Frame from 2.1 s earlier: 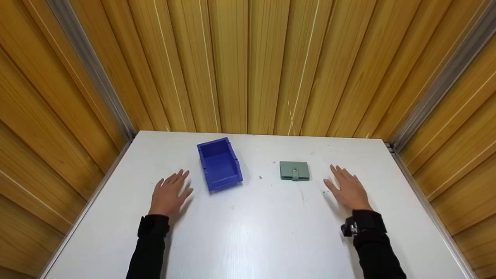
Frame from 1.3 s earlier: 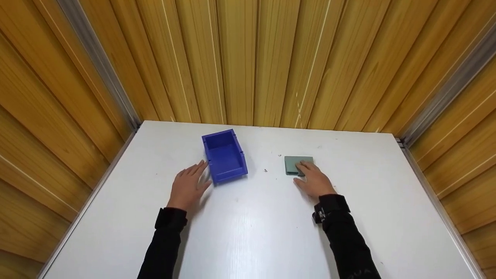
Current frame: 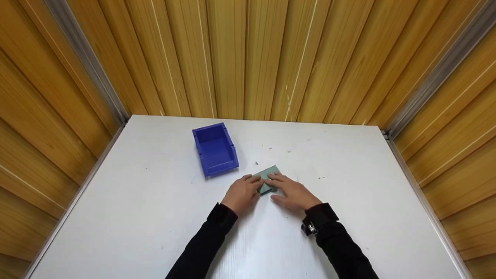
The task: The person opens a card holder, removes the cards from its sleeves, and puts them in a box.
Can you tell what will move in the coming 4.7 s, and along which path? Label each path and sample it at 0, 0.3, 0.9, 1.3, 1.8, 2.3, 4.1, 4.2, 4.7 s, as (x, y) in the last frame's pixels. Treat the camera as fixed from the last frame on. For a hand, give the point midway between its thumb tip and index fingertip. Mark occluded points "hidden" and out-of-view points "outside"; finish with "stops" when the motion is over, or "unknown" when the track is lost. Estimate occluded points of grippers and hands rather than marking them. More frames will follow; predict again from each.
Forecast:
left hand: (266, 190) (269, 193) (271, 191) (264, 182) (269, 180) (274, 173) (266, 174) (267, 176) (263, 180)
right hand: (272, 191) (275, 189) (275, 187) (278, 180) (278, 179) (282, 177) (297, 180) (299, 181) (300, 184)

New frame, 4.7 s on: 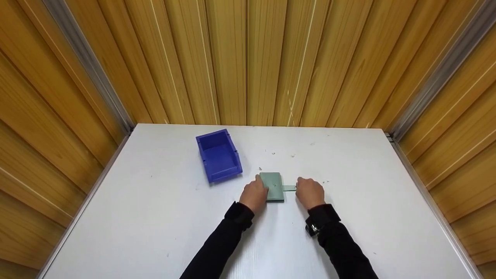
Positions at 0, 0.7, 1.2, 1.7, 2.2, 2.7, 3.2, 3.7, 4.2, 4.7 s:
green card holder: (272, 187) (272, 187) (272, 187) (271, 186) (273, 187) (272, 187) (271, 189) (263, 190) stops
left hand: (267, 186) (283, 187) (282, 183) (281, 181) (281, 182) (286, 187) (277, 178) (257, 180) (248, 189) (247, 191)

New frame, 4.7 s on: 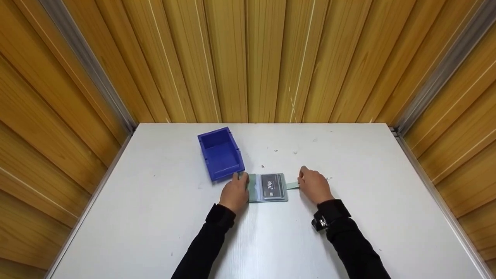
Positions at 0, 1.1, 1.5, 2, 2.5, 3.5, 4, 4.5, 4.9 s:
black VIP card: (270, 186) (270, 186) (270, 186) (270, 186) (271, 185) (264, 186) (258, 185) (257, 184) (259, 176)
left hand: (250, 189) (264, 189) (265, 188) (266, 186) (267, 187) (261, 185) (255, 184) (254, 183) (256, 176)
right hand: (302, 182) (281, 188) stops

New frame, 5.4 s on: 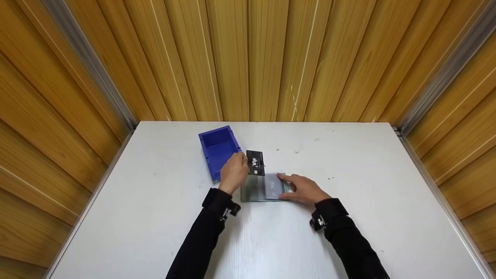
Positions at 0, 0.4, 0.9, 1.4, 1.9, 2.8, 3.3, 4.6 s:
black VIP card: (255, 163) (238, 150) (225, 153) (228, 157) stops
left hand: (251, 163) (234, 151) (222, 151) (224, 157) (224, 158) (224, 158) (224, 156) (262, 182)

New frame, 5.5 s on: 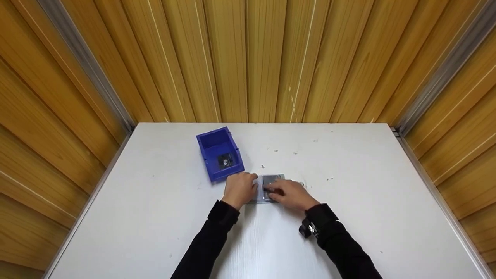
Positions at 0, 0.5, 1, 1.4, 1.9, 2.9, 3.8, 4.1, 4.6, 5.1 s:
black VIP card: (270, 186) (270, 186) (270, 186) (270, 186) (271, 188) (271, 188) (263, 187) (258, 187) (258, 185) (247, 157)
left hand: (260, 185) (254, 193) (260, 191) (268, 189) (268, 190) (269, 190) (259, 188) (255, 187) (254, 186) (243, 159)
right hand: (271, 194) (281, 188) stops

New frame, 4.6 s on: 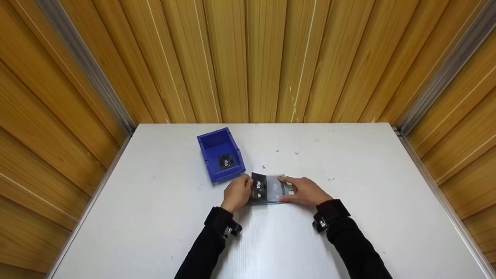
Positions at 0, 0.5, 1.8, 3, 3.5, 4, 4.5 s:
black VIP card: (259, 186) (248, 158) (227, 160) hidden (225, 161) stops
left hand: (255, 186) (244, 160) (218, 153) (239, 157) (261, 197) (261, 197) (270, 177)

